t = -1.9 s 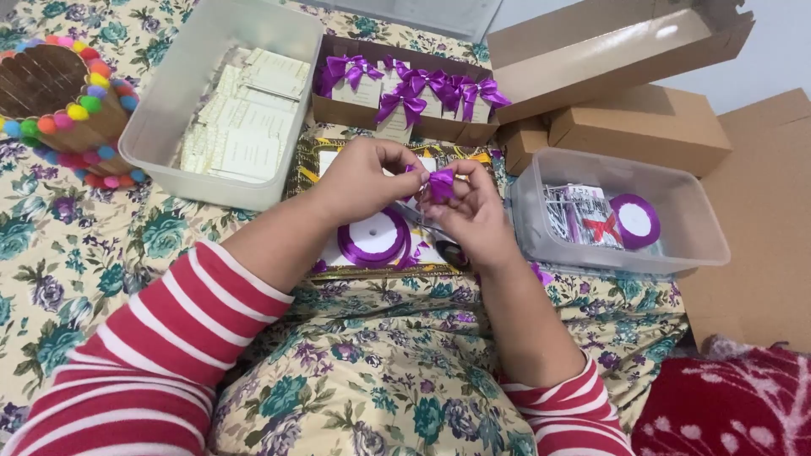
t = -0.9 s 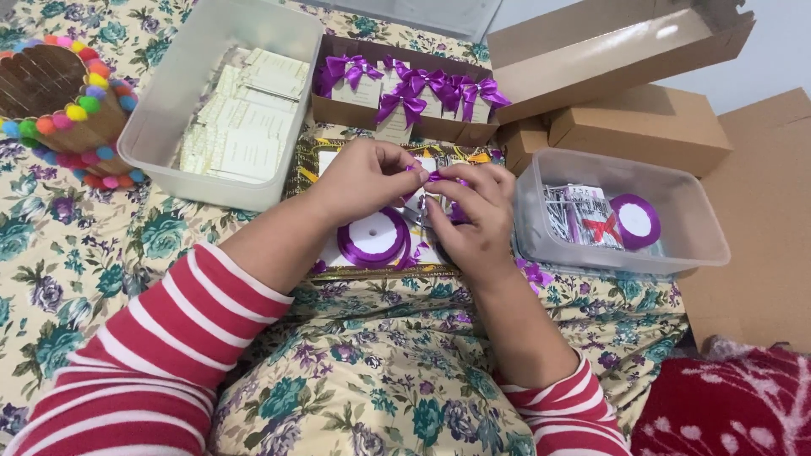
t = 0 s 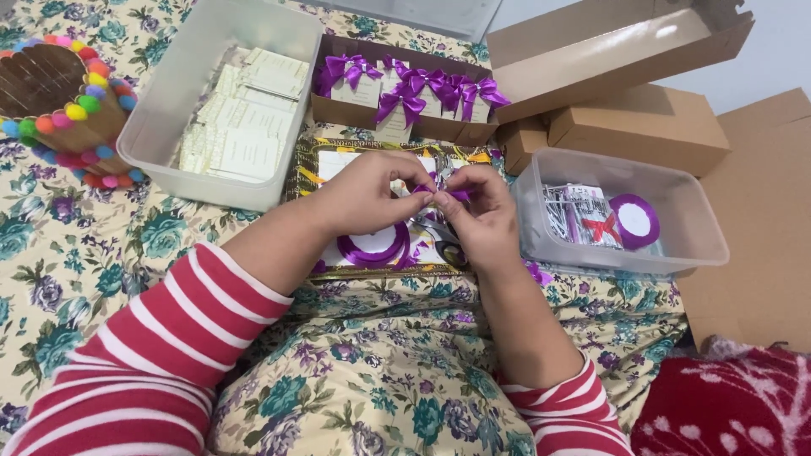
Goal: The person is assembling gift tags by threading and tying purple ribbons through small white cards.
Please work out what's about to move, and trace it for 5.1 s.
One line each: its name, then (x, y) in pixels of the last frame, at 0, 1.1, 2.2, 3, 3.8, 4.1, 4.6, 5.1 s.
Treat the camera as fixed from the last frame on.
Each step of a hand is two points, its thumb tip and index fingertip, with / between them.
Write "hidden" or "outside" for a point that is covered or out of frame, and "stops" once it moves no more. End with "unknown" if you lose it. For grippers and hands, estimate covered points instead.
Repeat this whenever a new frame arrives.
left hand: (422, 199)/(429, 200) (427, 184)/(429, 178) (425, 206)/(425, 202) (419, 196)/(423, 196) (416, 219)/(417, 214) (418, 194)/(423, 199) (419, 193)/(427, 194) (424, 180)/(429, 183)
right hand: (432, 196)/(445, 185) (427, 199)/(431, 195) (447, 191)/(444, 187) (427, 201)/(455, 165) (429, 199)/(427, 203) (452, 186)/(434, 173) (436, 197)/(456, 164) (422, 213)/(450, 165)

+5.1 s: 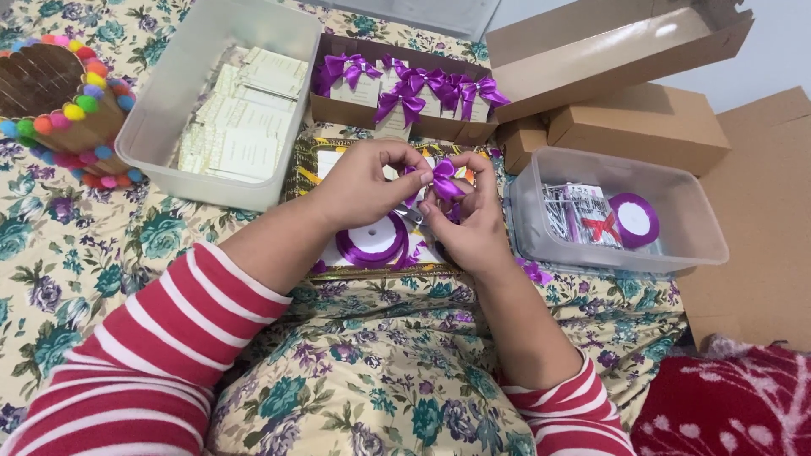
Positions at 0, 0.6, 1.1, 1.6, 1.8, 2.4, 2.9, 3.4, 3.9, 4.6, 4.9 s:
small purple ribbon bow: (441, 180) (429, 182) (435, 179) (419, 199) stops
small white card tag: hidden hidden hidden hidden hidden hidden hidden hidden hidden (367, 184) (389, 154)
metal hole punch: (448, 176) (448, 176) (448, 176) (448, 176) (448, 176) (447, 187) (468, 155) (466, 161) (472, 170) (467, 178) (466, 180)
left hand: (423, 179)/(429, 181) (415, 150)/(427, 174) (419, 171)/(422, 168) (406, 179)/(410, 163) (384, 170)/(403, 157) (361, 173)/(376, 157) (363, 182)/(349, 169) (357, 172)/(348, 168) (346, 180)/(341, 177) (347, 176)/(354, 157) (365, 159)/(386, 137)
right hand: (422, 212)/(450, 163) (425, 214)/(456, 157) (423, 214)/(452, 157) (479, 179)/(490, 163) (473, 180)/(480, 161) (461, 205)/(462, 195) (484, 167)/(477, 163) (448, 198)/(482, 175) (471, 187)/(489, 178) (489, 185)/(489, 179) (478, 192)/(488, 179)

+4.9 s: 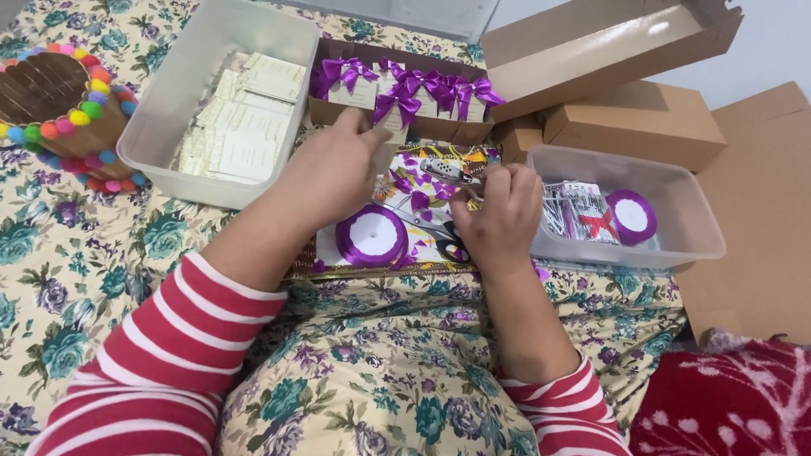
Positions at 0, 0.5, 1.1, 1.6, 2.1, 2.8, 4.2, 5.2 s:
small purple ribbon bow: (418, 200) (418, 200) (418, 200) (418, 200) (418, 200) (418, 200) (418, 200) (401, 185)
small white card tag: (384, 155) (421, 153) (420, 157) (411, 158) (413, 160) (412, 162) (405, 134) (404, 125)
metal hole punch: (456, 176) (480, 169) (466, 176) (457, 177) (456, 184) (455, 185) (453, 178) hidden
left hand: (359, 159)/(381, 138) (420, 147)/(433, 130) (429, 160)/(429, 120) (423, 155)/(428, 130) (424, 159)/(425, 135) (414, 146)/(427, 134) (388, 134)/(410, 110) (389, 125)/(398, 97)
right hand: (473, 191)/(483, 177) (472, 208)/(453, 167) (468, 204)/(451, 199) (461, 209)/(447, 206) (466, 217)/(449, 215) (458, 219)/(449, 216) (454, 199)/(471, 182) (415, 197)/(413, 184)

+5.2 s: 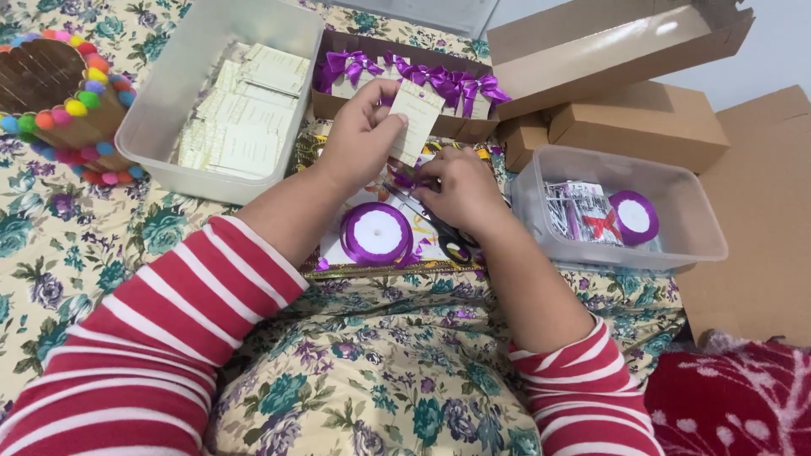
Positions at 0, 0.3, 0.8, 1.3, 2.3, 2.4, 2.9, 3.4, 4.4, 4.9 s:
small purple ribbon bow: (408, 182) (439, 173) (456, 135) (438, 144) (446, 165) (447, 165) (432, 154) (434, 147) (442, 152) (432, 147)
small white card tag: (413, 122) (411, 122) (423, 163) (425, 175) (421, 178) (421, 179) (410, 186) (411, 187) (421, 188) (423, 185)
left hand: (398, 121)/(408, 93) (397, 123)/(406, 98) (411, 160)/(425, 131) (423, 163)/(440, 134) (442, 159)/(441, 153) (440, 159)/(438, 155) (431, 149)/(426, 128) (434, 149)/(432, 129) (433, 154)/(443, 133) (432, 155)/(444, 125)
right hand: (421, 195)/(419, 181) (444, 175)/(442, 166) (469, 143)/(472, 137) (453, 151)/(452, 141) (458, 144)/(460, 129) (456, 144)/(469, 125) (439, 159)/(438, 150) (430, 163)/(436, 153) (441, 154)/(445, 148) (446, 153)/(449, 152)

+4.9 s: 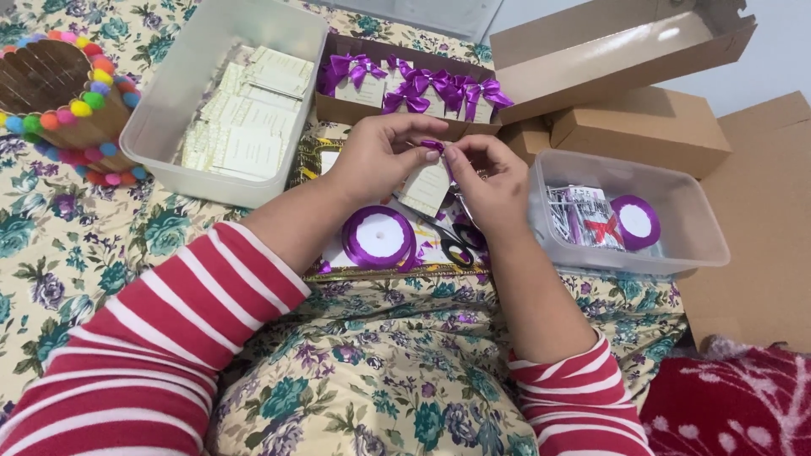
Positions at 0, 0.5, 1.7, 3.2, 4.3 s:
small purple ribbon bow: (435, 148) (446, 155) (442, 159) (436, 160) (367, 29)
small white card tag: (426, 186) (425, 180) (430, 192) (425, 194) (370, 65)
left hand: (435, 156)/(447, 127) (442, 165)/(448, 126) (433, 162)/(438, 160) (428, 164)/(434, 165) (414, 176)/(416, 182)
right hand: (449, 154)/(452, 153) (447, 160)/(461, 146) (465, 148)/(449, 147) (446, 165)/(447, 147) (400, 36)/(394, 23)

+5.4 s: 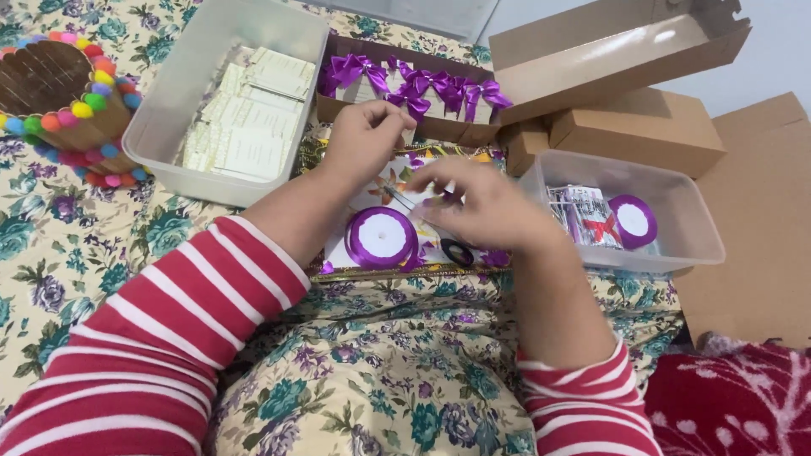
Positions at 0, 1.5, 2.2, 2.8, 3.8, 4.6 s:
roll of purple satin ribbon: (381, 238) (382, 221) (382, 223) stops
left hand: (397, 122)/(413, 128) (437, 143)/(435, 141) (438, 162)/(430, 167) (426, 180)/(436, 175) (438, 193)/(436, 172) (433, 196)/(441, 159)
right hand: (426, 211)/(407, 186) (429, 190)/(430, 181) (442, 174)/(439, 149) (466, 146)/(452, 123) (479, 152)/(466, 135) (467, 144)/(470, 131)

